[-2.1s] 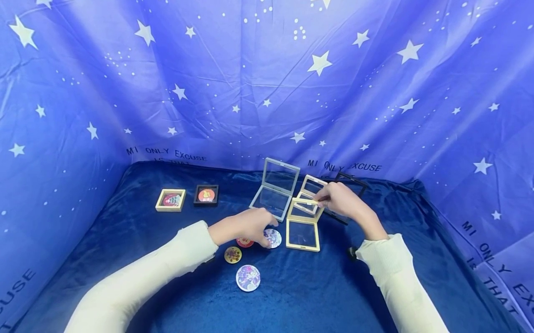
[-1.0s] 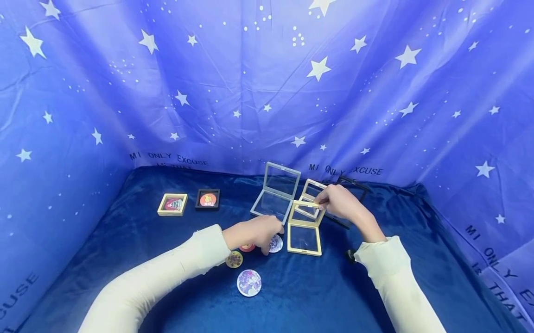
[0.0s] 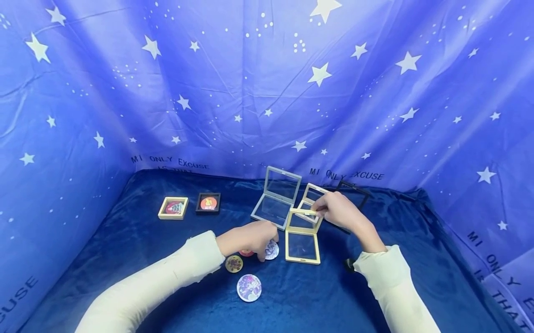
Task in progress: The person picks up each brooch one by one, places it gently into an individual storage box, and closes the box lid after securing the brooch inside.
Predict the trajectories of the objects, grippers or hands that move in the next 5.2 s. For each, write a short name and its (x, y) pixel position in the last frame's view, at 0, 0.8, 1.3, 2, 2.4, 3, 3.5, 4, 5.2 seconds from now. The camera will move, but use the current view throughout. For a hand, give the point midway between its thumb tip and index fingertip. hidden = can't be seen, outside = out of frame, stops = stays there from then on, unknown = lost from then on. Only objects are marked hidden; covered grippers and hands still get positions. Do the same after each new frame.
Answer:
pale yellow hinged display box: (304, 235) (303, 236) (301, 238) (299, 241) (297, 240) stops
white and blue round brooch: (270, 250) (269, 251) (269, 250) (269, 251) (268, 246) (276, 244) (288, 247) (292, 247) (293, 249)
left hand: (277, 254) (277, 256) (277, 255) (276, 256) (277, 250) (286, 250) (297, 252) (302, 250) (303, 252)
right hand: (323, 212) (321, 213) (321, 215) (318, 218) (316, 217) (312, 216) stops

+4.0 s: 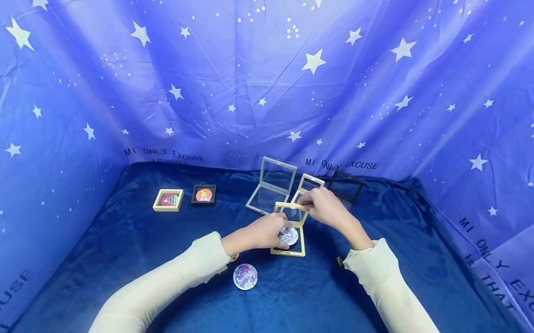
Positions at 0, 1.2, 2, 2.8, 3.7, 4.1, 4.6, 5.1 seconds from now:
left hand: (298, 239) (298, 241) (298, 243) (304, 234) (291, 199) (287, 207) stops

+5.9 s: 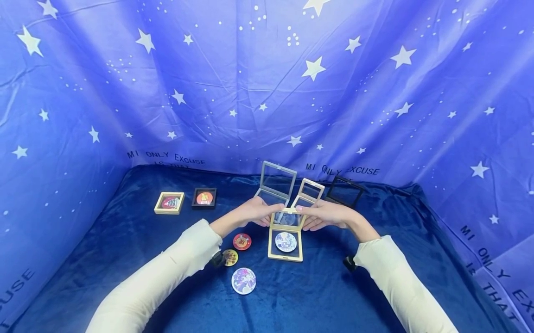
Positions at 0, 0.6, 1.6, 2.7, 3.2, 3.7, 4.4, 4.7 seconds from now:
left hand: (286, 215) (283, 214) (283, 224) (281, 237) (282, 242) (282, 245) (282, 248) (281, 250)
right hand: (305, 215) (303, 215) (303, 224) (302, 238) (301, 242) (301, 244) stops

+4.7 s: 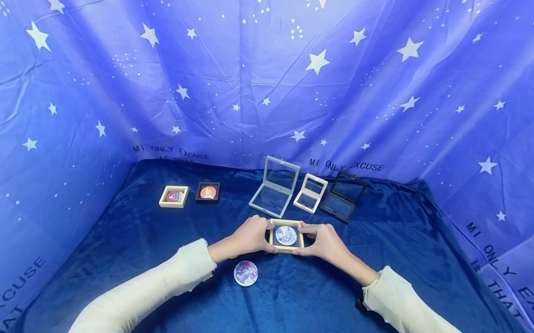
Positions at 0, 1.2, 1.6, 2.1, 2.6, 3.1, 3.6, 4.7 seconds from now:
pale yellow hinged display box: (286, 237) (286, 236) (286, 236) (286, 236) (286, 236) (286, 236) (286, 236) (268, 223)
white and blue round brooch: (286, 235) (286, 235) (286, 235) (286, 235) (286, 235) (286, 235) (287, 235) (268, 222)
left hand: (283, 244) (283, 243) (283, 244) (281, 248) (282, 244) (276, 234) (278, 237) (259, 223)
right hand: (302, 241) (302, 242) (302, 243) (302, 245) (301, 244) (302, 243) (302, 239) (353, 176)

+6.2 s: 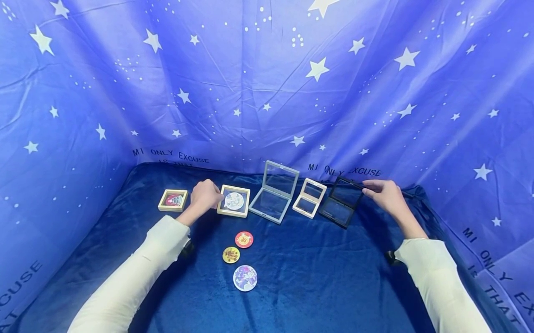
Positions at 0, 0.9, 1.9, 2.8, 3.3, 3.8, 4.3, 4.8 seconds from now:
large black hinged display box: (343, 202) (342, 202) (342, 202) (345, 199) (353, 198) (349, 199) (331, 206) (310, 215)
left hand: (227, 199) (226, 201) (226, 202) (224, 204) (224, 205) (224, 205) (226, 202) (243, 206)
right hand: (371, 186) (372, 188) (371, 188) (376, 185) (383, 180) (378, 179) (359, 183) (336, 193)

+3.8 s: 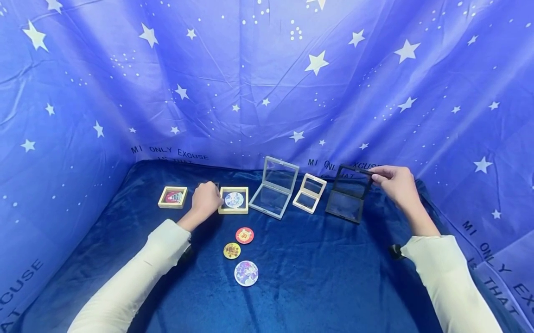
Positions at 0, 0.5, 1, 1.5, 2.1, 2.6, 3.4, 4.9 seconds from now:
large black hinged display box: (349, 193) (332, 200) (310, 210) (299, 221) (292, 224) (288, 226) stops
left hand: (224, 201) (226, 199) (243, 202) (254, 215) (258, 225) (256, 231) (255, 237) (254, 238)
right hand: (378, 173) (359, 178) (336, 188) (323, 199) (315, 203) (311, 205) stops

